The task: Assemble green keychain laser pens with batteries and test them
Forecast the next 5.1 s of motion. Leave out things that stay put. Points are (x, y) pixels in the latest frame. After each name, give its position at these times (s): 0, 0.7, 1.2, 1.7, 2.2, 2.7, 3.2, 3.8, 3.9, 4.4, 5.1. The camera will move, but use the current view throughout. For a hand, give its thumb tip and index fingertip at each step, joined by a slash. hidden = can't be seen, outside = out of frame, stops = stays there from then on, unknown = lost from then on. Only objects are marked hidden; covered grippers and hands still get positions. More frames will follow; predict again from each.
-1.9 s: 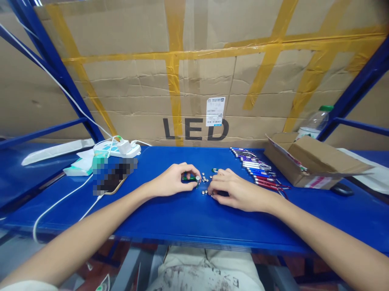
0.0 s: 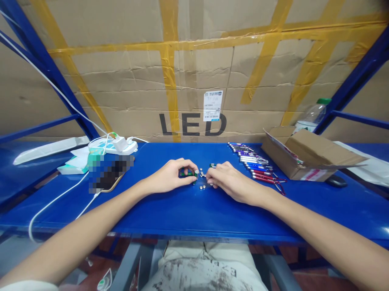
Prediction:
green laser pen barrel: (188, 174) (189, 173) (189, 173) (193, 173) (195, 176) stops
left hand: (197, 179)/(198, 173) (196, 177)/(198, 172) (199, 178)/(198, 172) (201, 181)/(202, 174) (203, 182)/(205, 177) (205, 184)/(205, 179) (205, 184)/(204, 180) (205, 184)/(203, 182) (205, 184)/(204, 182) (204, 185)/(202, 181) (201, 182)/(203, 178)
right hand: (213, 179)/(213, 186) (209, 187)/(209, 188) (211, 186)/(209, 186) (211, 174)/(208, 171) (209, 177)/(206, 173) (208, 177)/(205, 173) (206, 175)/(205, 172) (207, 176)/(204, 173) (207, 176)/(204, 173) (206, 177)/(203, 175) (211, 169)/(208, 170)

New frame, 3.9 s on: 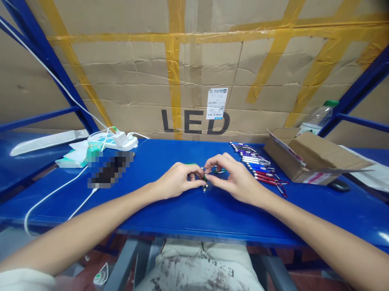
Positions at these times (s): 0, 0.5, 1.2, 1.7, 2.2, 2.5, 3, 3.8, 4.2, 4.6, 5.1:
left hand: (206, 184)/(205, 181) (205, 184)/(203, 180) (202, 181)/(204, 177) (199, 177)/(201, 174) stops
right hand: (208, 175)/(206, 172) (208, 176)/(205, 174) (213, 168)/(210, 169) (208, 188)/(207, 188) (208, 185)/(208, 188) (209, 183)/(209, 187) (207, 183)/(208, 188) (208, 184)/(210, 188) (209, 183)/(207, 185) (211, 184)/(207, 185) (211, 186)/(207, 184)

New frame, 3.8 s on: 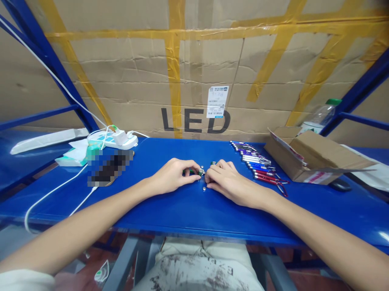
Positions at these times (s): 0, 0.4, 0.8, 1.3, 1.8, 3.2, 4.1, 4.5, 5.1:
silver button battery: hidden hidden hidden (206, 177) (209, 168) (204, 172) hidden hidden hidden
left hand: (200, 178)/(201, 173) (200, 177)/(201, 173) (200, 177)/(201, 173) (199, 177)/(201, 173) (201, 178)/(203, 174) (203, 181)/(204, 177) (199, 174)/(202, 171) (198, 169)/(198, 166) (198, 170)/(198, 166)
right hand: (208, 183)/(210, 187) (209, 182)/(207, 184) (211, 183)/(207, 184) (211, 185)/(207, 183) (212, 171)/(208, 165) (208, 175)/(204, 166) (210, 178)/(207, 177) (207, 191)/(201, 189) (207, 188)/(203, 189)

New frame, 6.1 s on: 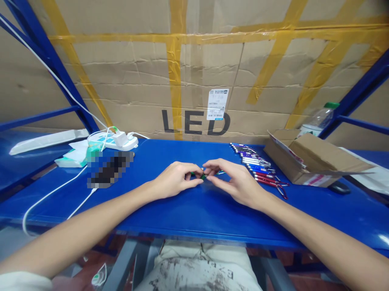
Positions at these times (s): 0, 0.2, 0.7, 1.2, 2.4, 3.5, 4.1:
pen end cap with ring: hidden hidden (214, 166) (213, 169) (207, 172) stops
right hand: (210, 177)/(204, 168) (210, 177)/(204, 167) (217, 172)/(218, 173) (217, 171)/(214, 172) (212, 174)/(206, 170) (206, 174)/(209, 173) (205, 170)/(210, 176)

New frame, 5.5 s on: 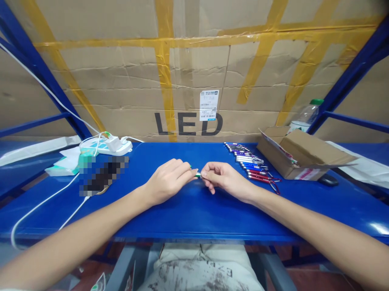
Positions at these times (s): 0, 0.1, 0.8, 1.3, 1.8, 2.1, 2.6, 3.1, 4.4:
green laser pen barrel: (193, 174) (193, 174) (191, 174) (187, 170) (186, 167) (187, 169) (189, 172) (192, 175) (189, 168)
green carabiner clip: (215, 184) (215, 184) (215, 184) (215, 184) (212, 176) (209, 170) (204, 171) (204, 171) (205, 163)
pen end cap with ring: (200, 175) (200, 175) (201, 174) (196, 165) (195, 162) (197, 166) (198, 170) (200, 174) (198, 165)
left hand: (196, 176)/(195, 174) (195, 177)/(197, 174) (197, 177)/(196, 174) (194, 168)/(194, 167) (194, 166)/(194, 167) (196, 170)/(195, 170) (197, 173)/(196, 172) (198, 176)/(200, 179) (194, 169)/(197, 166)
right hand: (199, 174)/(203, 178) (200, 174)/(205, 178) (203, 173)/(206, 181) (211, 172)/(215, 176) (212, 179)/(218, 184) (211, 171)/(213, 177) (206, 178)/(200, 174) (206, 174)/(199, 175) (210, 167)/(200, 162)

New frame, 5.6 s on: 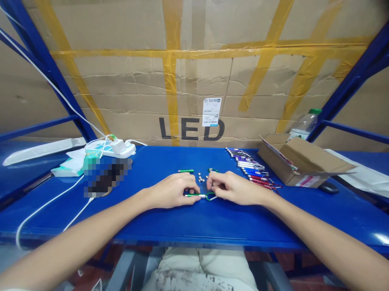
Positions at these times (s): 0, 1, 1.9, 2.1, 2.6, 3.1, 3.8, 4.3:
left hand: (199, 198)/(199, 197) (193, 174)/(192, 172) (195, 175)/(194, 172) (195, 175)/(194, 172) (195, 175)/(193, 172) (195, 175)/(194, 172) (197, 176)/(197, 173) (197, 177)/(197, 173)
right hand: (216, 189)/(211, 192) (207, 183)/(196, 179) (207, 185)/(197, 185) (207, 184)/(197, 184) (207, 182)/(202, 186) (207, 184)/(206, 187) (206, 181)/(206, 187) (208, 184)/(208, 188)

